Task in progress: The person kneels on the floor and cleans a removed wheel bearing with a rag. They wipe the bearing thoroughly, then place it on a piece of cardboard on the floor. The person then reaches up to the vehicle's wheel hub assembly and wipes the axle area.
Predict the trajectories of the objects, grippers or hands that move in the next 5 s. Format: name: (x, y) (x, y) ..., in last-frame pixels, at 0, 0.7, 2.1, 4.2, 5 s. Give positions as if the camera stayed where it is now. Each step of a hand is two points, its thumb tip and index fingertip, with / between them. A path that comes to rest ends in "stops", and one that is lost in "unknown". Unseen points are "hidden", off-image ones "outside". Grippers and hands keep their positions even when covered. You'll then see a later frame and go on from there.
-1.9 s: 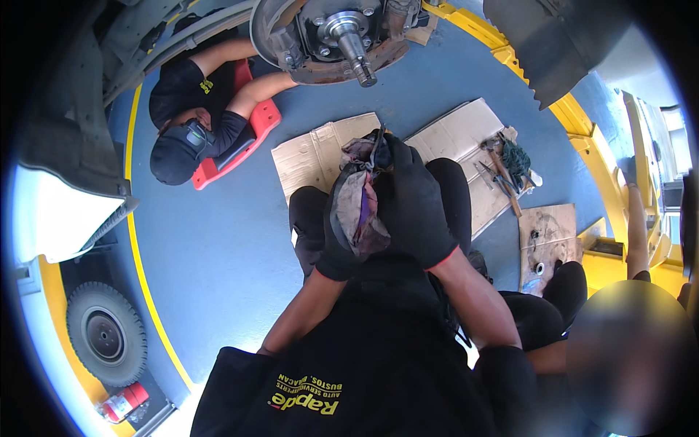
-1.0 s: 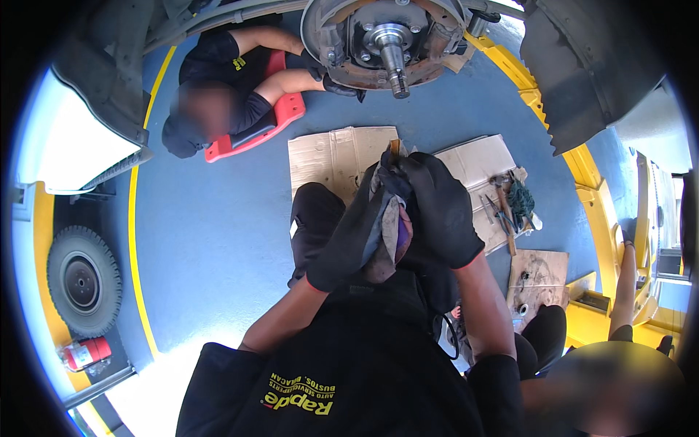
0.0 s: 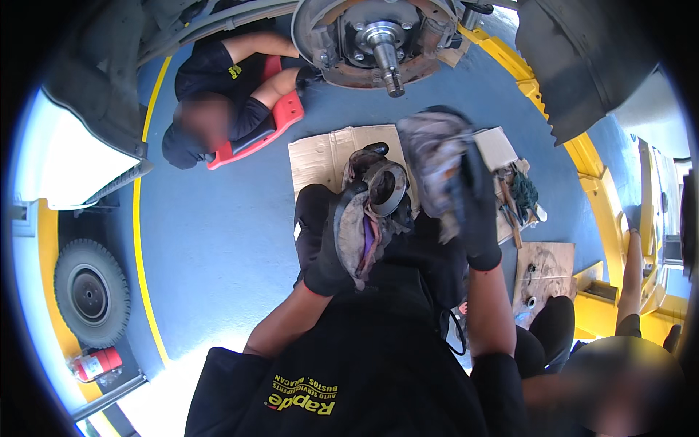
metal bearing ring: (386, 188) (374, 184) (389, 177) (423, 126) hidden
gray rag with purple patch: (360, 232) (349, 230) (368, 217) (400, 165) (399, 164)
gray rag with orange trim: (435, 164) (434, 159) (407, 174) (418, 113) (436, 112)
left hand: (379, 196)/(386, 176) (333, 195)/(349, 177) (340, 184)/(361, 168) (402, 132)/(415, 128) (383, 131)/(396, 108)
right hand: (450, 156)/(432, 140) (416, 176)/(422, 132) (403, 186)/(409, 170) (423, 146)/(417, 126) (433, 111)/(439, 98)

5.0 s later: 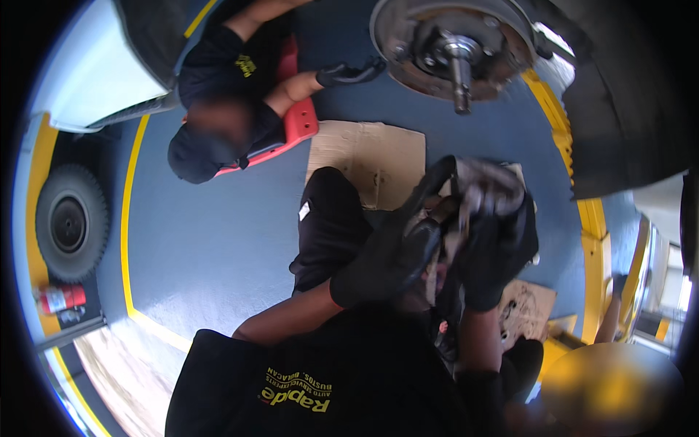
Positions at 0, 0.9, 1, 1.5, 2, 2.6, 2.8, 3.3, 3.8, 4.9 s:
metal bearing ring: hidden (388, 177) (394, 177) hidden hidden hidden (409, 211) (411, 198) (418, 203) hidden
gray rag with purple patch: (435, 251) (369, 225) (369, 222) (378, 222) (373, 228) (385, 235) (384, 245) (381, 238) (374, 238) (379, 246)
gray rag with orange trim: (486, 194) (492, 173) (489, 130) (401, 176) (428, 174) (419, 198) (500, 177) (489, 207) (443, 212) (461, 171)
left hand: (430, 217)/(447, 178) (360, 164)/(400, 149) (365, 161)/(410, 152) (394, 203)/(390, 166) (388, 185)/(392, 155) (395, 205)/(387, 180) (393, 203)/(409, 177) (404, 202)/(423, 172) (419, 220)/(422, 179) (414, 217)/(425, 182)
right hand: (484, 196)/(492, 176) (511, 158)/(515, 137) (521, 128)/(525, 107) (405, 191)/(407, 159) (433, 177)/(454, 141) (421, 202)/(434, 167) (489, 173)/(509, 135) (503, 183)/(519, 166) (410, 244)/(410, 220) (434, 228)/(421, 199)

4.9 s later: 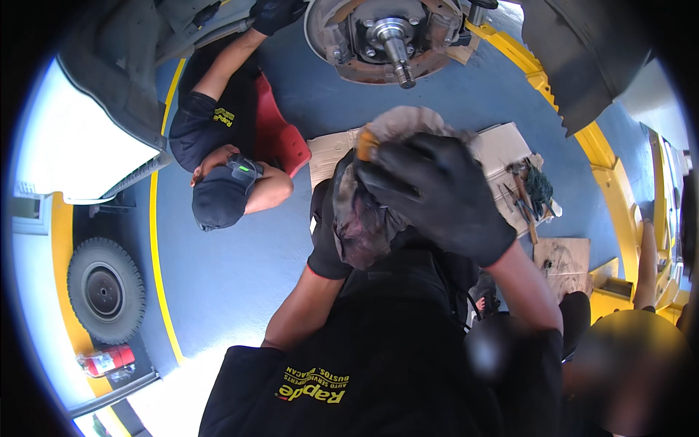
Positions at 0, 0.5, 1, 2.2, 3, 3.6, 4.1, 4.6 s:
metal bearing ring: hidden (372, 177) (382, 171) (383, 170) (379, 174) (395, 178) (410, 181) (410, 183)
gray rag with purple patch: (360, 224) (362, 218) (368, 206) (358, 209) (369, 213) (368, 204) (367, 197) (382, 196)
gray rag with orange trim: (402, 131) (407, 154) (429, 244) (392, 224) (433, 177) (437, 193) (440, 203) (426, 156)
left hand: (383, 189)/(386, 156) (391, 187)/(377, 151) (373, 182)/(357, 141) (399, 177)/(405, 154) (400, 189)/(383, 159) (376, 174)/(363, 144) (397, 173)/(380, 138) (394, 168)/(411, 140)
right hand: (400, 191)/(371, 166) (417, 192)/(404, 173) (416, 199)/(408, 178) (403, 230)/(382, 202) (445, 180)/(435, 144) (363, 216)/(366, 182) (425, 193)/(428, 154) (436, 171)/(432, 143)

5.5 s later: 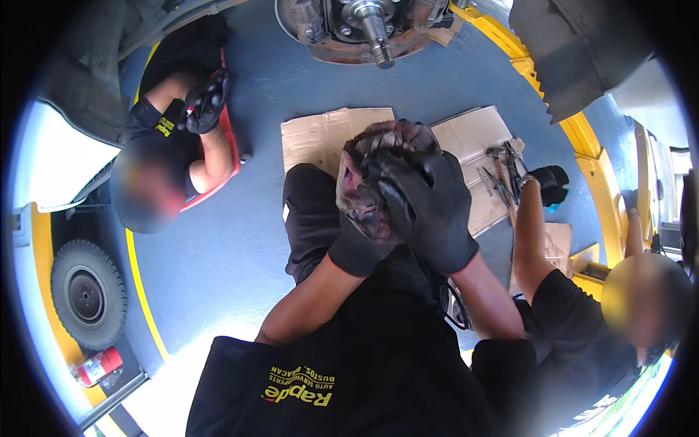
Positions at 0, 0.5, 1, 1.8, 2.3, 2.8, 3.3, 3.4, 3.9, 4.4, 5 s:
metal bearing ring: hidden hidden hidden hidden hidden hidden hidden hidden hidden (297, 177) (316, 177)
gray rag with purple patch: (362, 194) (351, 204) (355, 215) (370, 202) (397, 209) (401, 219) (403, 221) (406, 231) (395, 219) (296, 188) (307, 187)
gray rag with orange trim: (388, 147) (395, 148) (375, 164) (432, 158) (436, 169) (426, 162) (433, 164) (435, 162) (417, 185) (337, 36) (398, 57)
left hand: (358, 143)/(402, 133) (374, 156)/(400, 136) (360, 171)/(378, 148) (404, 209)/(386, 161) (413, 187)/(399, 148) (411, 177)/(409, 150) (406, 187)/(408, 152) (412, 193)/(420, 162) (401, 163)/(398, 133) (284, 173)/(294, 171) (308, 175)/(308, 163)
right hand: (386, 188)/(383, 155) (405, 196)/(399, 164) (381, 181)/(401, 120) (497, 163)/(478, 136) (468, 147)/(445, 123) (424, 178)/(427, 147) (428, 190)/(431, 161) (437, 182)/(436, 159) (434, 176)/(432, 143) (351, 26)/(379, 2) (390, 11)/(395, 20)

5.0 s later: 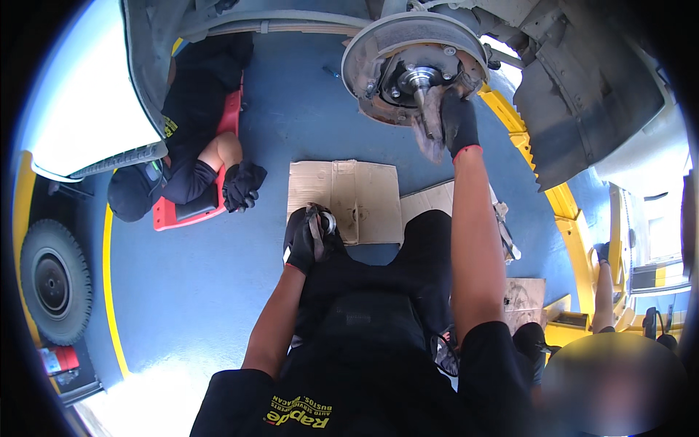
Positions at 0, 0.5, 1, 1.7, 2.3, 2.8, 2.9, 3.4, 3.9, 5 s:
gray rag with orange trim: (430, 126) (453, 122) (415, 118) (409, 118) (403, 111) (403, 130) (441, 134) (423, 171) (425, 119) (397, 131)
left hand: (320, 220)/(320, 208) (319, 226)/(320, 209) (324, 215)/(329, 214) (329, 215)/(333, 209) (325, 214)/(332, 215) (325, 217)/(330, 213) (326, 215)/(330, 212) (327, 214)/(334, 212) (327, 214)/(330, 207) (333, 221)/(337, 215)
right hand: (435, 84)/(433, 90) (405, 89)/(414, 92) (409, 85)/(407, 81) (408, 90)/(414, 85) (404, 85)/(404, 88) (404, 95)/(409, 96) (405, 88)/(411, 91) (428, 147)/(416, 147) (434, 115)/(437, 112) (392, 127)/(399, 113)

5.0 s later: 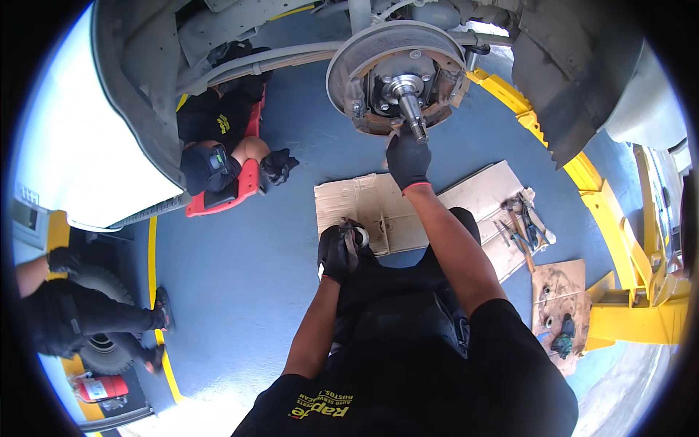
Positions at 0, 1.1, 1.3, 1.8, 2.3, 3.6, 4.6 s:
gray rag with orange trim: (395, 137) (389, 126) (352, 123) (368, 123) (420, 96) (418, 144) (442, 93)
left hand: (353, 233)/(356, 226) (349, 228)/(349, 216) (347, 234)/(344, 219) (350, 227)/(352, 223) (349, 227)/(351, 221) (345, 224)/(355, 226) (343, 229)/(351, 229)
right hand: (390, 133)/(394, 119) (383, 120)/(392, 101) (361, 109)/(379, 90) (371, 112)/(383, 92) (420, 108)/(417, 84) (424, 117)/(420, 116) (432, 113)/(444, 91)

